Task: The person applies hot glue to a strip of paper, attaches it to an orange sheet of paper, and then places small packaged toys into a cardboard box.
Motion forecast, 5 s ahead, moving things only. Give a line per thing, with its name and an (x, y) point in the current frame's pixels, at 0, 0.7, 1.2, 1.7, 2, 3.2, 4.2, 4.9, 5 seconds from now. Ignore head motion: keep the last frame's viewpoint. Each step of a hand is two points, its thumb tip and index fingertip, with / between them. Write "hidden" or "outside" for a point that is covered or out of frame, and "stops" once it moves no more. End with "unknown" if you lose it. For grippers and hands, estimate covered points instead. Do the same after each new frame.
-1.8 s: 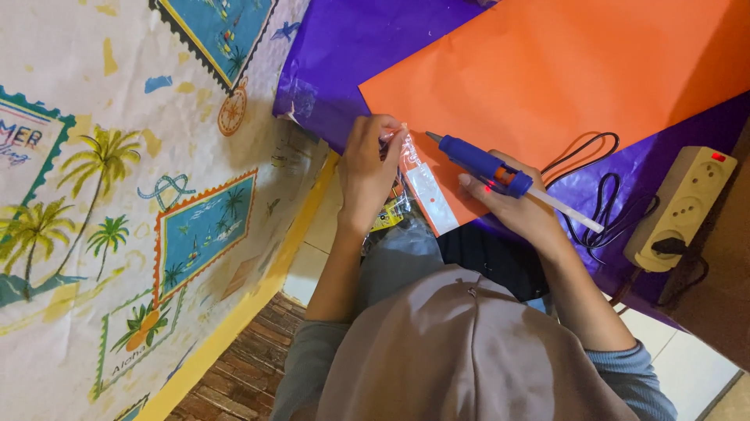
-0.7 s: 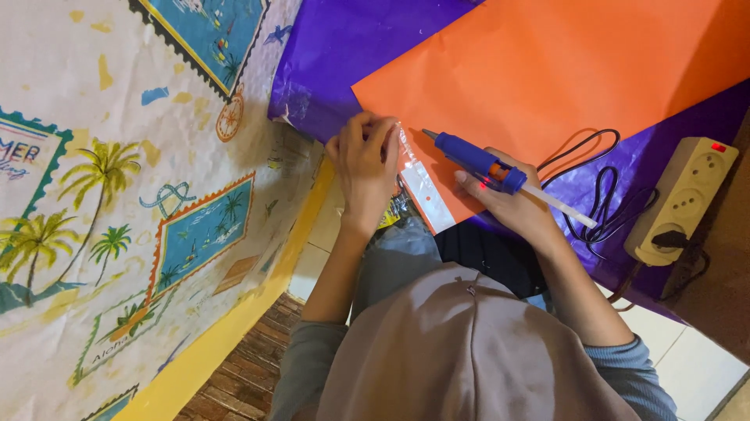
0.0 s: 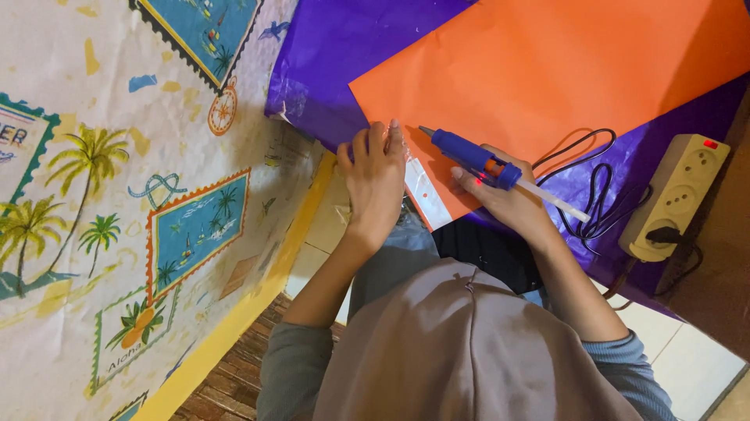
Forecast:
blue hot glue gun: (477, 160) (476, 160) (478, 162) (484, 172) (502, 174) (451, 171) stops
clear toy packet with white header and yellow label: (409, 189) (411, 193) (412, 193) (414, 195) (414, 194) (393, 196) stops
left hand: (396, 138)/(398, 124) (388, 135)/(398, 125) (416, 167)/(399, 134) (427, 182)/(407, 142) (421, 172)/(407, 141) (404, 125)/(393, 141) (408, 122)/(399, 143) stops
right hand: (451, 172)/(459, 178) (452, 173)/(458, 174) (453, 175)/(458, 176) (462, 183)/(469, 185) (473, 185)/(476, 191) (444, 187)/(449, 175) (449, 186)/(453, 173) (452, 193)/(458, 175) (453, 194)/(459, 175)

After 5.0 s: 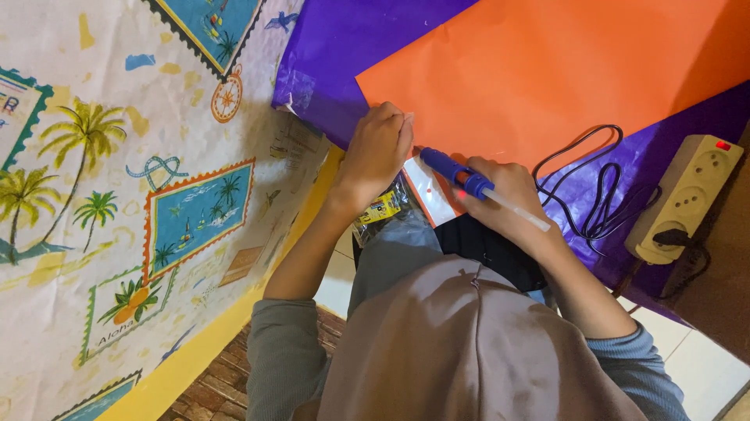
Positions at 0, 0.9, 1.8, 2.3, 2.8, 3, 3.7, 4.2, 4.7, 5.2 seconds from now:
blue hot glue gun: (457, 172) (457, 172) (459, 177) (457, 191) (483, 187) (483, 189) (490, 187) (481, 194) (460, 189) (457, 188)
clear toy packet with white header and yellow label: (400, 192) (400, 193) (400, 194) (402, 193) (420, 193) (423, 195) (424, 196) (414, 192) stops
left hand: (415, 116)/(408, 137) (416, 118)/(411, 133) (416, 117)/(409, 133) (420, 129)/(412, 135) (433, 175)/(411, 142) (432, 178)/(413, 142) (429, 172)/(417, 154) (424, 147)/(412, 152) stops
right hand: (460, 191)/(466, 172) (464, 194)/(466, 171) (466, 197)/(468, 174) (470, 200)/(468, 179) (487, 213)/(486, 183) (485, 211)/(485, 185) (488, 209)/(490, 191) (480, 212)/(483, 199) (462, 205)/(467, 191) (465, 202)/(468, 190)

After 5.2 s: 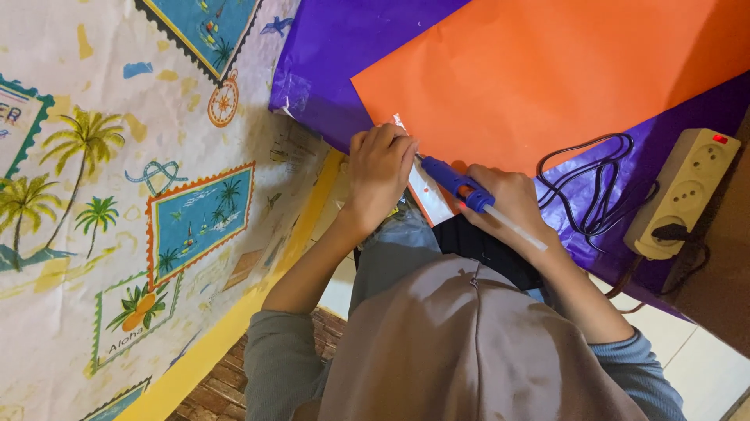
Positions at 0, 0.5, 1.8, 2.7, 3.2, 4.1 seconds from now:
blue hot glue gun: (457, 185) (458, 187) (464, 196) (489, 191) (491, 191) (471, 194)
left hand: (422, 141)/(410, 149) (421, 141)/(410, 148) (422, 140)/(409, 148) (429, 186)/(417, 156) (430, 171)/(417, 161) (419, 152)/(415, 159)
right hand: (465, 198)/(468, 186) (467, 200)/(469, 188) (471, 210)/(479, 200) (488, 211)/(493, 195) (490, 209)/(495, 197) (469, 211)/(474, 193)

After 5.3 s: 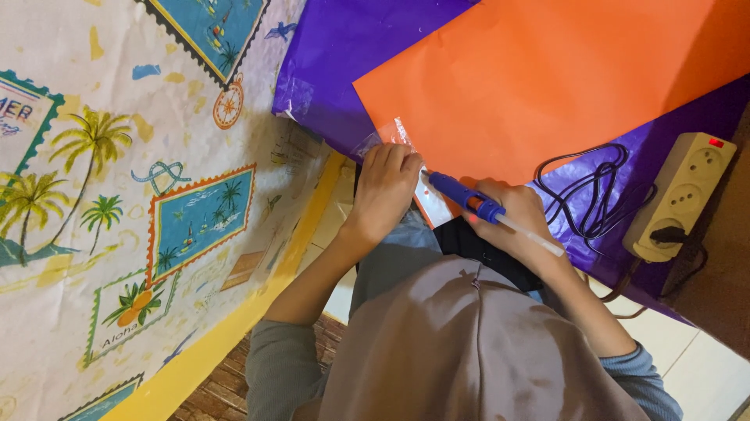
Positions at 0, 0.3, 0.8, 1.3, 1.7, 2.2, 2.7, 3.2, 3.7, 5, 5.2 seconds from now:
blue hot glue gun: (468, 198) (468, 200) (467, 207) (493, 197) (492, 198) (488, 201) (485, 209) (473, 204) (474, 202) (510, 199) (503, 204)
left hand: (421, 155)/(415, 163) (419, 153)/(415, 164) (421, 154)/(416, 165) (424, 167)/(420, 163) (428, 180)/(425, 165) (427, 174)/(424, 166) (426, 163)/(423, 164) (429, 163)/(425, 162) (427, 166)/(424, 163) (425, 173)/(428, 163) (423, 174)/(430, 166)
right hand: (469, 214)/(476, 203) (469, 216)/(478, 206) (465, 225)/(474, 207) (489, 220)/(498, 204) (489, 216)/(497, 207) (487, 217)/(493, 209) (480, 225)/(487, 211) (475, 221)/(479, 204) (475, 222)/(478, 203) (505, 223)/(511, 207) (499, 218)/(504, 208)

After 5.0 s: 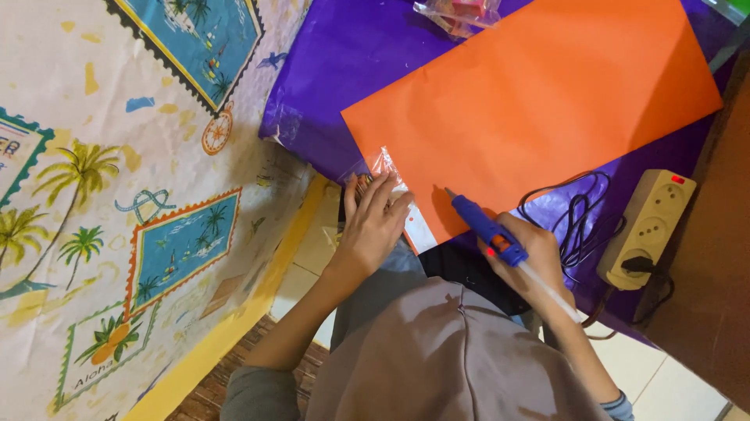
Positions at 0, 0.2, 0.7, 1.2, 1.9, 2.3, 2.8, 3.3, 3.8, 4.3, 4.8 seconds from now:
blue hot glue gun: (489, 230) (483, 235) (477, 238) (467, 242) (454, 241) (449, 246) (457, 240) (510, 211) (500, 204) (513, 205) (513, 205)
clear toy packet with white header and yellow label: (408, 222) (409, 219) (411, 221) (410, 222) (408, 225) (407, 225) (409, 222) (408, 214) (405, 209) (398, 205) (383, 217)
left hand: (408, 204)/(410, 195) (406, 205)/(412, 198) (408, 196)/(410, 202) (411, 197)/(407, 204) (413, 201)/(411, 201) (415, 204)/(412, 202) (408, 206)/(415, 199) (411, 214)/(417, 197) (409, 221)/(414, 199) (388, 182)/(401, 155) (365, 174)/(391, 144)
right hand: (484, 253)/(490, 238) (478, 249)/(484, 240) (472, 249)/(478, 242) (464, 253)/(469, 243) (462, 248)/(461, 237) (455, 246)/(459, 230) (478, 265)/(469, 235) (509, 239)/(514, 203) (544, 216)/(517, 185) (454, 229)/(428, 194) (434, 216)/(409, 195)

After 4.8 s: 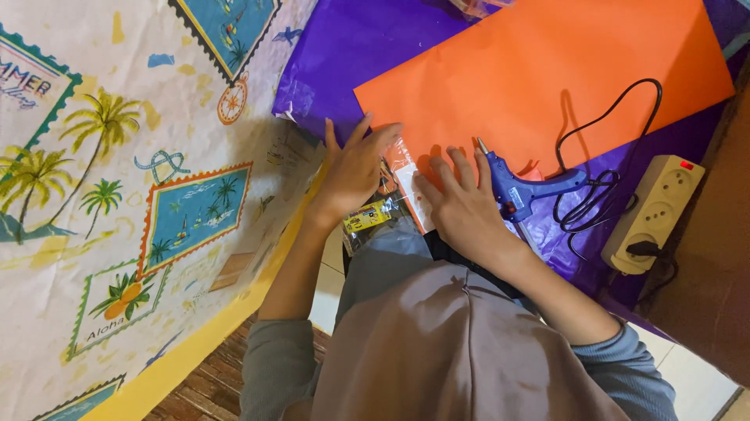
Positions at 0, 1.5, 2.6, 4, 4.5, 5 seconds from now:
clear toy packet with white header and yellow label: (391, 199) (391, 189) (414, 194) (661, 311) (661, 311) hidden
left hand: (375, 156)/(401, 126) (405, 151)/(405, 124) (415, 144)/(406, 160) outside outside outside
right hand: (442, 199)/(418, 178) (416, 194)/(418, 167) (459, 232)/(454, 203) outside outside outside

